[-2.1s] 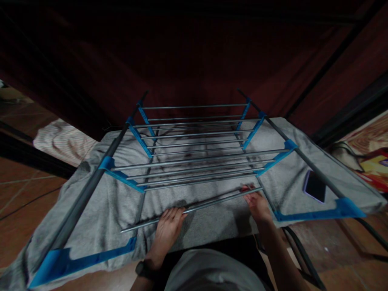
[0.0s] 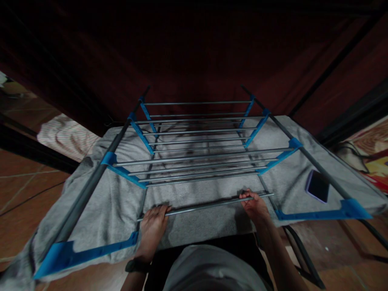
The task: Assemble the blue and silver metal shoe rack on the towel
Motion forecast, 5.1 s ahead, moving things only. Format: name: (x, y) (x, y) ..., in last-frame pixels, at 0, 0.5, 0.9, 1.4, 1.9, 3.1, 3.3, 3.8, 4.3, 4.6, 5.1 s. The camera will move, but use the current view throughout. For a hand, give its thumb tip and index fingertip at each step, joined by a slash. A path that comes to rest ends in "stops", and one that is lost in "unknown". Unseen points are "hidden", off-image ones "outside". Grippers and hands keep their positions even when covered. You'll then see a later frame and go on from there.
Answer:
left hand: (166, 213)/(168, 210) (175, 215)/(176, 212) (185, 219)/(182, 214) (183, 217)/(182, 214) (186, 216)/(183, 212) (188, 212)/(186, 207) (188, 211)/(186, 204) (187, 210)/(186, 205) (185, 210)/(185, 207) (185, 210)/(183, 208) (179, 214)/(180, 212)
right hand: (248, 193)/(250, 191) (245, 197)/(246, 193) (244, 195)/(246, 194) (243, 196)/(246, 193) (245, 195)/(247, 194) (249, 195)/(250, 194) (247, 196)/(249, 193) (249, 195)/(250, 193) (249, 195)/(250, 193) (251, 194)/(251, 194) (254, 193)/(255, 198)

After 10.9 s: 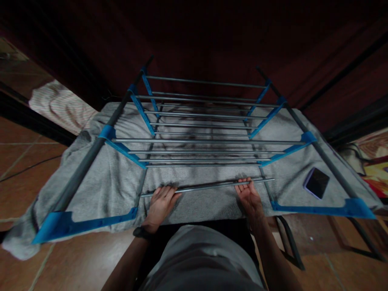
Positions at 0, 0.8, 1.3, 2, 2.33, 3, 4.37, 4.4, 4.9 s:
silver metal rod: (207, 188) (207, 187) (207, 187) (207, 186) (207, 185) (210, 184) (207, 198) (207, 197) (200, 192)
left hand: (179, 195)/(178, 191) (178, 195)/(177, 190) (177, 194)/(177, 189) (177, 193)/(178, 189) (177, 191)/(177, 186) (176, 190)/(177, 186) (165, 204)/(166, 200) (164, 204)/(165, 200) (155, 197)/(155, 193)
right hand: (249, 181)/(250, 180) (250, 182)/(250, 180) (250, 181)/(250, 182) (248, 181)/(250, 179) (248, 181)/(249, 179) (247, 179)/(247, 178) (271, 189)/(270, 186) (270, 189)/(272, 186) unknown

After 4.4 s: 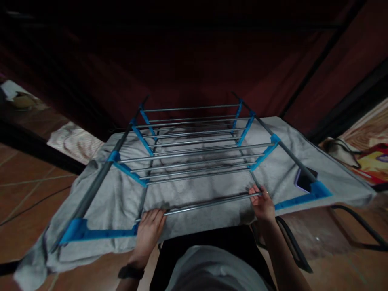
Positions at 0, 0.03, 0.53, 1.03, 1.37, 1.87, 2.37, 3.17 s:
silver metal rod: (203, 206) (203, 206) (196, 202) (193, 204) (190, 202) (197, 202) (200, 202) (201, 206)
left hand: (165, 216)/(166, 213) (164, 216)/(165, 213) (155, 211)/(155, 207) (148, 208)/(150, 203) (149, 200)/(147, 200) (155, 200)/(154, 198) (159, 203)/(159, 199) (158, 207)/(159, 202)

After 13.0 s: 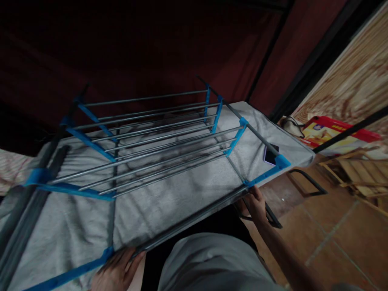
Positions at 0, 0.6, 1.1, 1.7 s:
silver metal rod: (189, 224) (188, 226) (184, 230) (190, 226)
right hand: (247, 193)/(247, 183) (206, 221)/(198, 215) (200, 224)/(190, 220) (204, 221)/(190, 220)

